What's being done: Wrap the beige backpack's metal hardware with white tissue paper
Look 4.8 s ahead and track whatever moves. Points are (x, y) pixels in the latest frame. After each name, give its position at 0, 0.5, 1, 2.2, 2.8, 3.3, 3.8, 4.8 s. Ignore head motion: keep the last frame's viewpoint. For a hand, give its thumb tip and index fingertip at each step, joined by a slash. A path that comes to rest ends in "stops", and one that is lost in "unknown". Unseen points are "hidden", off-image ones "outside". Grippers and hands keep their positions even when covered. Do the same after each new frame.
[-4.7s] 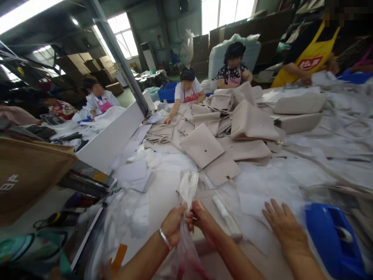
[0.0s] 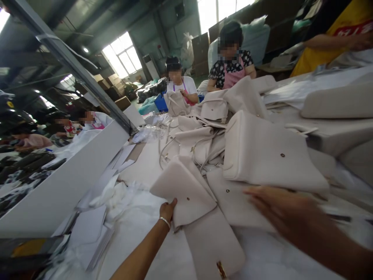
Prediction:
beige backpack: (185, 194) (156, 195) (67, 265) outside outside outside outside outside
left hand: (178, 198)/(175, 204) (134, 195)/(137, 193) (39, 265)/(62, 247) outside outside outside unknown
right hand: (249, 201)/(244, 189) (173, 195)/(189, 173) (99, 210)/(96, 208) unknown

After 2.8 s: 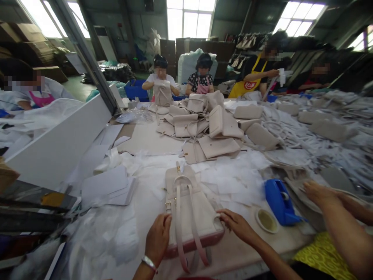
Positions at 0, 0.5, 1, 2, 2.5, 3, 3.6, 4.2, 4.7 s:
beige backpack: (190, 218) (195, 211) (197, 208) (195, 191) (192, 186) (188, 182) (189, 209) (190, 206) (190, 203)
white tissue paper sheet: hidden hidden hidden hidden (207, 165) (213, 164) (229, 193) (208, 197) (203, 191)
left hand: (169, 219)/(170, 219) (184, 201)/(186, 204) unknown
right hand: (223, 214)/(217, 214) (215, 191)/(209, 195) (220, 220)/(215, 214) (208, 214)/(204, 215) (202, 170)/(199, 164) (217, 165)/(212, 163) (234, 186)/(231, 186) (212, 201)/(205, 195) (209, 184)/(202, 186)

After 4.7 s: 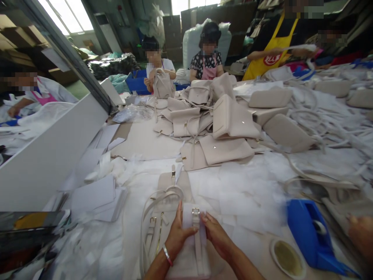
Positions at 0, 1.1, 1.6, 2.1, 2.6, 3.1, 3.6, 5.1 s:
beige backpack: (175, 240) (178, 239) (178, 238) (179, 238) (178, 237) (178, 233) (179, 233) (176, 227)
white tissue paper sheet: (195, 222) (199, 224) (200, 226) (202, 227) (205, 228) (206, 226) (206, 229) (214, 225)
left hand: (196, 229)/(184, 202) (198, 223)/(203, 212) (203, 224)/(208, 221) (204, 224)/(209, 217) (204, 221)/(208, 217) (205, 220)/(207, 215) (207, 223)/(213, 224) (218, 240)/(222, 240)
right hand: (202, 213)/(194, 211) (202, 213)/(201, 213) (203, 212)/(203, 213) (204, 212)/(208, 217) (217, 216)/(206, 215) (212, 219)/(203, 215) (213, 224)/(204, 217) (219, 223)/(216, 229)

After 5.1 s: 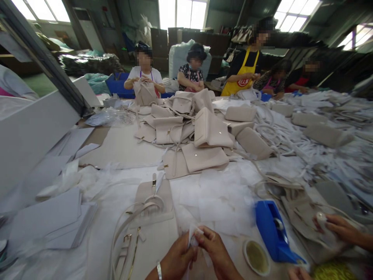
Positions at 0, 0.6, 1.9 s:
left hand: (196, 250)/(199, 249) (195, 237)/(198, 242) (193, 245)/(196, 236)

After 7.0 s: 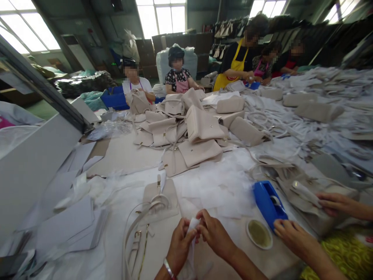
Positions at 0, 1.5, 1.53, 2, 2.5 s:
beige backpack: (157, 240) (163, 213) (161, 219) (158, 250) (153, 251)
white tissue paper sheet: (192, 229) (186, 222) (186, 225) (179, 235) (177, 232)
left hand: (196, 230)/(194, 228) (190, 214)/(192, 221) (188, 215)/(190, 221) (173, 234)/(186, 237) (176, 235)/(186, 234)
right hand: (201, 229)/(197, 222) (215, 209)/(211, 206) (209, 213)/(205, 209) (187, 234)/(183, 240) (180, 234)/(182, 241)

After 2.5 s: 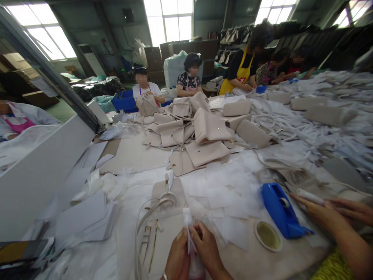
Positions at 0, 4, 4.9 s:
beige backpack: (166, 241) hidden (171, 226)
white tissue paper sheet: (188, 226) hidden (200, 227)
right hand: (190, 228)/(192, 235) (284, 248)/(278, 249) (206, 233)/(203, 220)

